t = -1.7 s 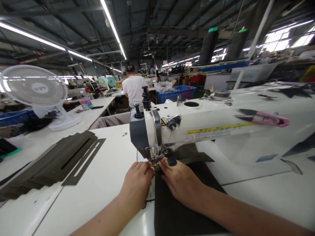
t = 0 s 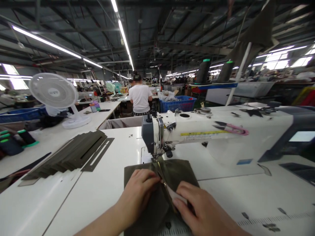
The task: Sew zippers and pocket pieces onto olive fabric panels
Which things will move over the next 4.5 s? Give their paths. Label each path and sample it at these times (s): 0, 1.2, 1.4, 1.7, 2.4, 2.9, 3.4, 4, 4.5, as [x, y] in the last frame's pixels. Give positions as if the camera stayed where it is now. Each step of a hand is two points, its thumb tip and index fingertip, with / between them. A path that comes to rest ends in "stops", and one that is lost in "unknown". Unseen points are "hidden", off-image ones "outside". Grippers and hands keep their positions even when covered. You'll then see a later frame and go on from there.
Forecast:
olive zipper panel with sewn facing: [162, 193] [166, 193] [169, 191] [185, 178] [178, 191] [179, 194] [180, 194] [178, 196] [176, 194]
left hand: [153, 186]/[162, 183] [164, 183]/[169, 183] [161, 169]/[164, 171] [159, 162]/[161, 164] [154, 187]/[162, 183] [156, 183]/[160, 182] [157, 185]/[161, 182] [152, 178]/[161, 170] [154, 177]/[162, 174]
right hand: [179, 199]/[181, 209] [189, 191]/[181, 190] [179, 211]/[171, 204] [163, 196]/[171, 185] [176, 162]/[172, 155] [181, 156]/[182, 159] [184, 154]/[183, 155] [164, 177]/[158, 167] [162, 177]/[160, 165]

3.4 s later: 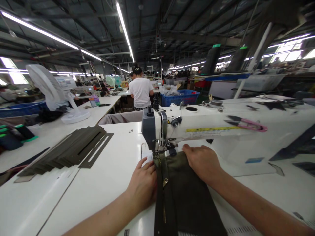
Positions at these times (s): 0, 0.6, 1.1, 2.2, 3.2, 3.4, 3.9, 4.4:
olive zipper panel with sewn facing: [182, 193] [181, 196] [178, 194] [184, 185] [178, 167] [178, 163] stops
left hand: [158, 183]/[162, 180] [153, 176]/[162, 168] [155, 175]/[164, 172] [154, 187]/[164, 181] [155, 170]/[161, 168] [154, 168]/[158, 167] [151, 177]/[159, 169] [152, 177]/[159, 168]
right hand: [188, 151]/[186, 152] [165, 175]/[159, 164] [164, 175]/[161, 162] [172, 211]/[162, 202] [168, 187]/[158, 182] [168, 180]/[158, 176] [163, 162]/[163, 161] [163, 154]/[164, 157]

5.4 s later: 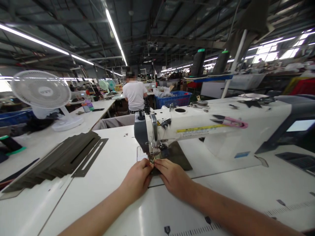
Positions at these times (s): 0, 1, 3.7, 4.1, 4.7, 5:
olive zipper panel with sewn facing: [171, 159] [171, 153] [177, 170] [180, 172] [179, 177] [181, 179]
left hand: [150, 174]/[156, 170] [150, 167]/[153, 168] [187, 198]/[196, 192] [169, 189]/[174, 188] [151, 168]/[154, 169] [152, 166]/[155, 169]
right hand: [161, 172]/[153, 165] [160, 166]/[154, 163] unknown

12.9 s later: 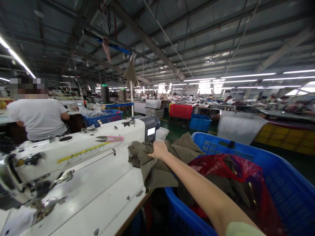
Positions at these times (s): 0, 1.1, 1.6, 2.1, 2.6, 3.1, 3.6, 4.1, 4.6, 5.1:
olive zipper panel with sewn facing: [157, 169] [148, 178] [148, 178] [148, 178] [145, 175] [152, 181] [160, 163] [165, 162] stops
olive panel with gold zipper: hidden hidden [200, 196] outside outside outside outside outside outside outside
pile of olive zipper panels: [180, 149] [173, 157] [173, 157] [173, 157] [171, 159] [168, 159] [174, 159] [146, 165] stops
right hand: [147, 154]/[154, 146] [190, 164]/[193, 172] [186, 180]/[190, 180] outside/[74, 232] [135, 184]/[148, 165] [162, 148]/[163, 152] [159, 145]/[161, 145] outside outside [109, 188]/[112, 193]

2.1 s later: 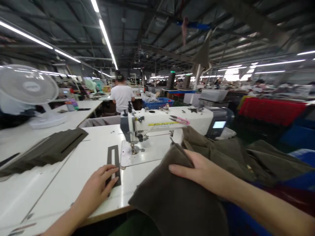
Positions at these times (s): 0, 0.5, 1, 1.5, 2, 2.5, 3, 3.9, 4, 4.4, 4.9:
olive zipper panel with sewn facing: [219, 154] [211, 158] [211, 167] [223, 157] [228, 159] stops
slotted olive facing strip: [114, 165] [114, 158] stops
olive panel with gold zipper: [177, 193] [141, 180] [142, 176] [143, 172] [140, 186] [137, 189] [173, 184] [158, 169] [157, 169] [154, 170] [154, 172]
pile of olive zipper panels: [256, 163] [249, 158] [240, 156] [253, 160] [209, 150] stops
left hand: [117, 177]/[119, 170] [129, 172]/[134, 164] unknown
right hand: [169, 166]/[167, 162] [198, 160]/[215, 150] [240, 140]/[240, 145] [234, 137]/[236, 138] [156, 177]/[157, 177] [160, 178]/[158, 181] [184, 150]/[186, 154] [159, 147]/[161, 149] [160, 147]/[161, 147] [143, 168]/[142, 154] [145, 163]/[139, 155]

